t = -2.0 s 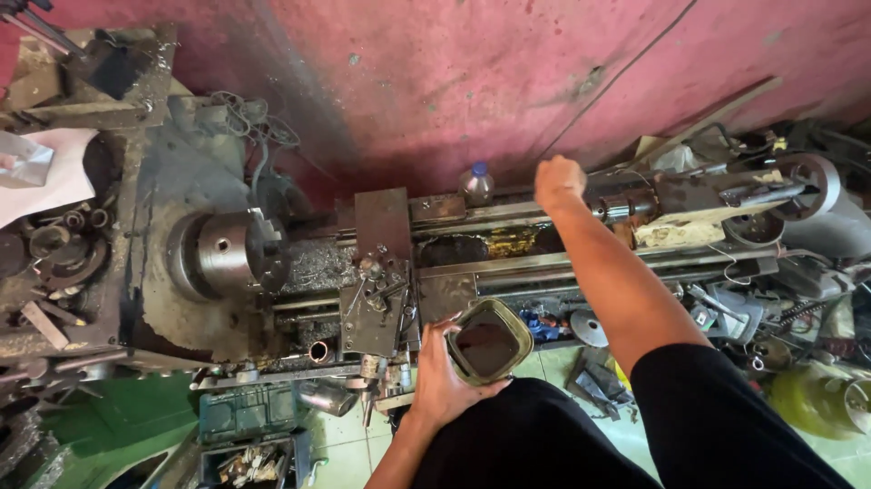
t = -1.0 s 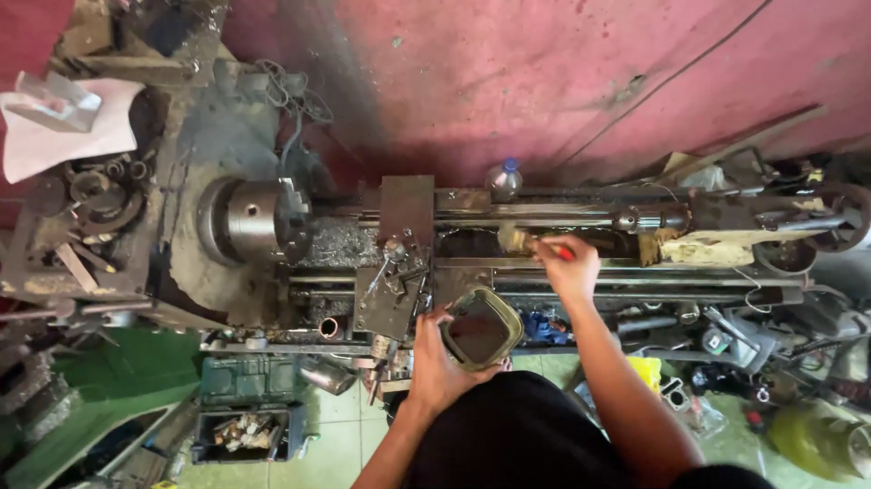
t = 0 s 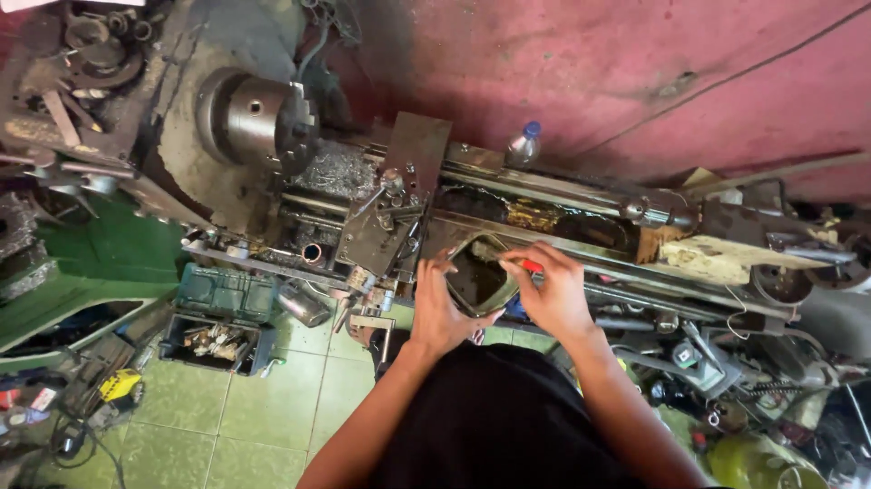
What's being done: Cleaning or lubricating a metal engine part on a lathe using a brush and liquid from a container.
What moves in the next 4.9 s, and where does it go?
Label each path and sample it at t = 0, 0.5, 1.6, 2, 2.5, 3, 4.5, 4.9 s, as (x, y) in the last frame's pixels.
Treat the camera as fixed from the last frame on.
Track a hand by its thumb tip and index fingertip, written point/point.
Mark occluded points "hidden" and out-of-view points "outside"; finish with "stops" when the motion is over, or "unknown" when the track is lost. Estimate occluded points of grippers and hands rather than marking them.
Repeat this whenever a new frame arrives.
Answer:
square container of dark liquid: (479, 276) (461, 284) (427, 283) (422, 280) (415, 285) (404, 281) (392, 273) (386, 278)
brush with red-tipped handle: (508, 258) (512, 214) (469, 154) (463, 198) (466, 181) (458, 126) (443, 90) (423, 96)
left hand: (491, 311)/(454, 277) (474, 321)/(433, 284) (446, 318)/(399, 286) (445, 311)/(393, 274) (439, 314)/(383, 277) (430, 311)/(371, 281) (407, 310)/(363, 258) (404, 313)/(356, 267)
right hand: (501, 261)/(503, 261) (521, 210)/(521, 211) (470, 157)/(469, 152) (463, 196)/(462, 193) (466, 172)/(466, 176) (454, 123)/(456, 127) (441, 81)/(443, 88) (425, 88)/(424, 92)

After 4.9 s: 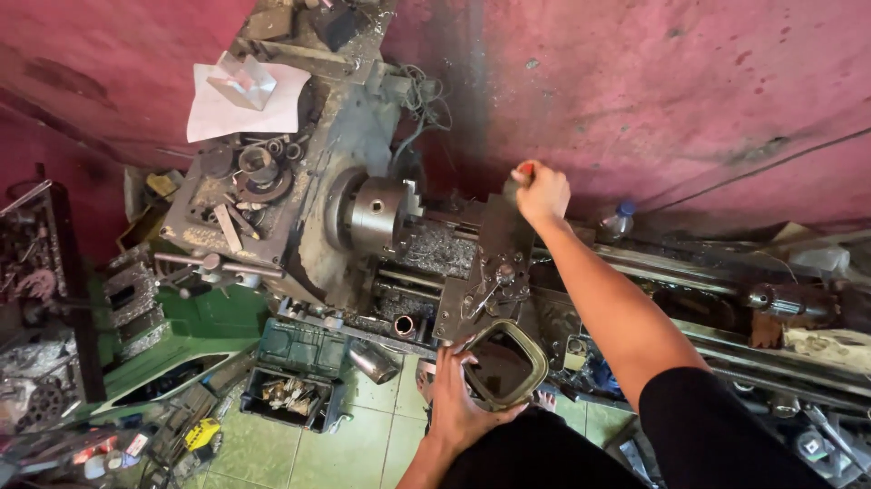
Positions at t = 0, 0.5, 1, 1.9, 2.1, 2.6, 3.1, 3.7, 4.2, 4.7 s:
square container of dark liquid: (502, 365) (502, 367) (504, 375) (503, 382) (506, 384) (519, 387) (542, 368) (583, 364) (578, 387) (556, 398)
brush with red-tipped handle: (519, 179) (499, 194) (501, 196) (505, 216) (538, 183) (548, 194) (582, 204) (604, 342) (606, 307) (564, 308)
left hand: (523, 403)/(472, 353) (523, 405)/(472, 355) (523, 416)/(475, 366) (523, 420)/(473, 373) (525, 421)/(475, 374) (540, 423)/(488, 376) (561, 407)/(517, 372) (603, 397)/(564, 366) (605, 425)/(554, 383) (585, 437)/(533, 400)
right hand: (521, 172)/(520, 175) (498, 184)/(497, 189) (499, 186)/(500, 190) (501, 210)/(502, 212) (534, 174)/(538, 176) (549, 185)/(548, 190) (587, 194)/(590, 197) (596, 341)/(599, 338) (612, 298)/(614, 301) (565, 301)/(566, 303)

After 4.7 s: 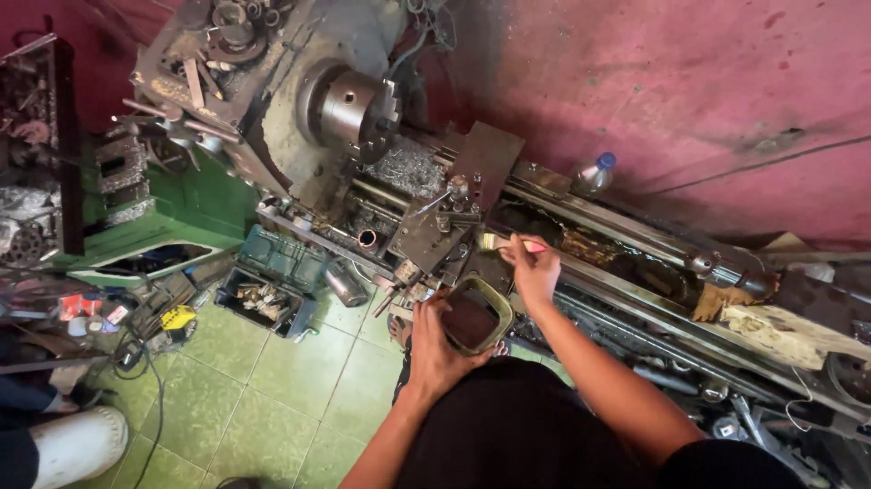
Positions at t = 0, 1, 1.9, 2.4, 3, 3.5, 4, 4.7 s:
square container of dark liquid: (474, 315) (477, 320) (474, 320) (467, 316) (425, 306) (407, 289) (402, 257) (409, 251)
brush with red-tipped handle: (512, 243) (521, 227) (525, 217) (518, 250) (511, 251) (505, 262) (523, 250) (547, 237)
left hand: (492, 355)/(451, 311) (494, 359)/(453, 313) (493, 359)/(450, 315) (486, 356)/(439, 312) (449, 341)/(390, 310) (433, 323)/(369, 294) (420, 290)/(364, 259) (425, 282)/(370, 244)
right hand: (514, 236)/(515, 239) (530, 217)/(534, 228) (529, 207)/(537, 212) (521, 242)/(522, 246) (507, 242)/(513, 248) (497, 257)/(502, 257) (511, 244)/(510, 247) (541, 236)/(542, 236)

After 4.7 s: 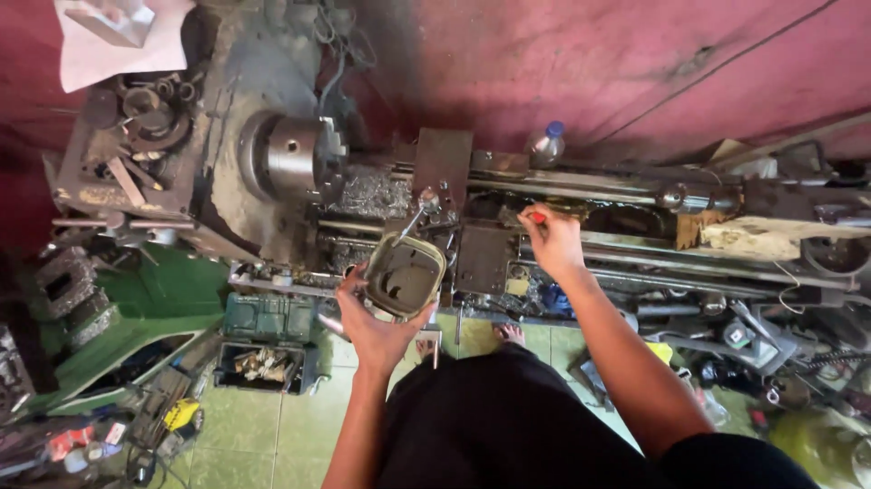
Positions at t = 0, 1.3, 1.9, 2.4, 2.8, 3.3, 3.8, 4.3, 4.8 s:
square container of dark liquid: (404, 277) (423, 268) (405, 269) (406, 275) (403, 277) (407, 281) (402, 279) (405, 278) (405, 271)
brush with red-tipped handle: (525, 217) (503, 249) (485, 241) (489, 228) (491, 264) (479, 275) (476, 269) (476, 268) (478, 282)
left hand: (429, 302)/(364, 284) (447, 294)/(393, 276) (435, 293)/(371, 280) (434, 300)/(370, 285) (432, 301)/(367, 287) (436, 305)/(372, 293) (429, 304)/(366, 294) (431, 303)/(370, 290) (432, 297)/(369, 285)
right hand: (520, 218)/(521, 218) (486, 255)/(487, 251) (472, 253)/(477, 252) (481, 229)/(483, 226) (480, 270)/(488, 267) (475, 274)/(478, 272) (470, 270)/(474, 262) (471, 268)/(475, 263) (472, 283)/(475, 281)

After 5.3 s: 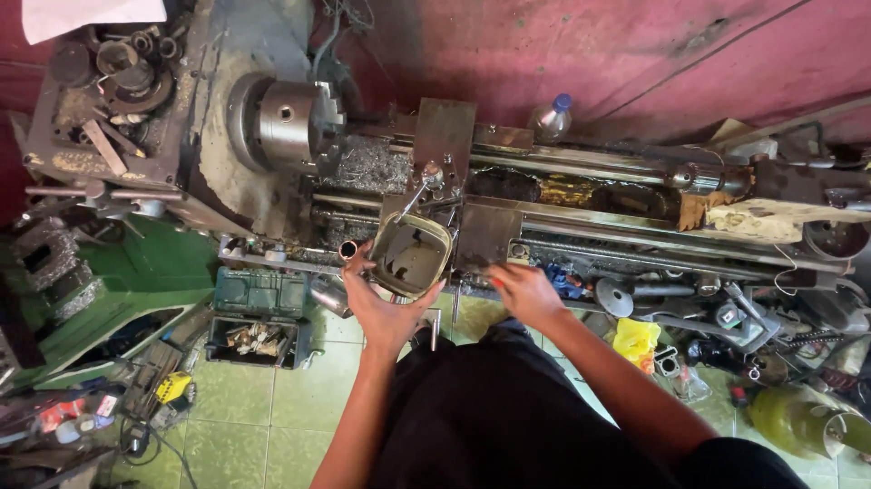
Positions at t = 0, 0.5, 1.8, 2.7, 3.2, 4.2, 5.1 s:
brush with red-tipped handle: (486, 272) (504, 260) (483, 253) (504, 207) (519, 215) (512, 227) (516, 218)
right hand: (493, 281)/(489, 276) (523, 274)/(506, 273) (506, 253)/(482, 260) (501, 214)/(494, 214) (510, 216)/(512, 216) (505, 225)/(509, 217) (504, 213)/(505, 213)

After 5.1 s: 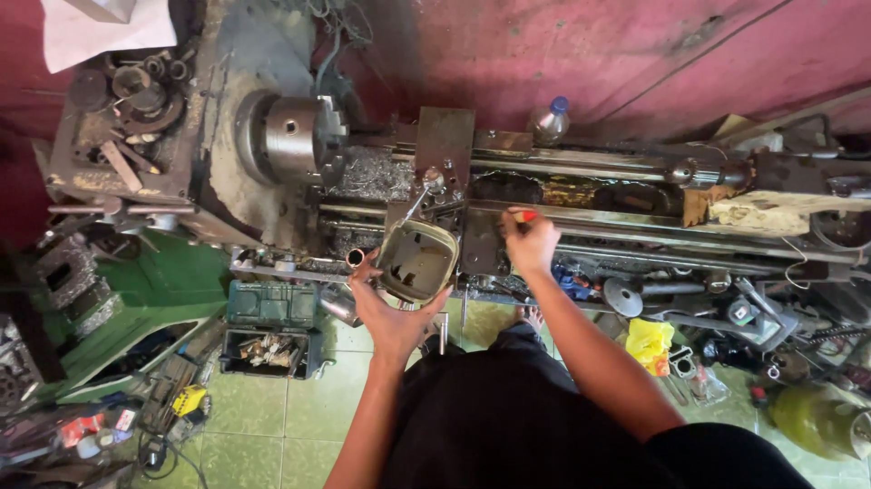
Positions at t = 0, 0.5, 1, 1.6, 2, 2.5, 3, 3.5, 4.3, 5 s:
brush with red-tipped handle: (519, 220) (532, 215) (541, 212) (524, 230) (504, 245) (526, 246) (518, 254) (552, 243) (541, 226) (562, 232)
left hand: (444, 287)/(379, 275) (435, 292)/(369, 281) (439, 290)/(375, 279) (443, 282)/(388, 269) (447, 272)/(393, 262) (444, 275)/(393, 263) (444, 275)/(394, 260) (446, 274)/(396, 261) stops
right hand: (506, 215)/(508, 215) (527, 210)/(528, 212) (536, 209)/(538, 209) (508, 223)/(512, 224) (492, 241)/(498, 241) (506, 239)/(512, 240) (511, 250)/(517, 249) (540, 235)/(544, 235) (530, 219)/(534, 217) (548, 224)/(551, 225)

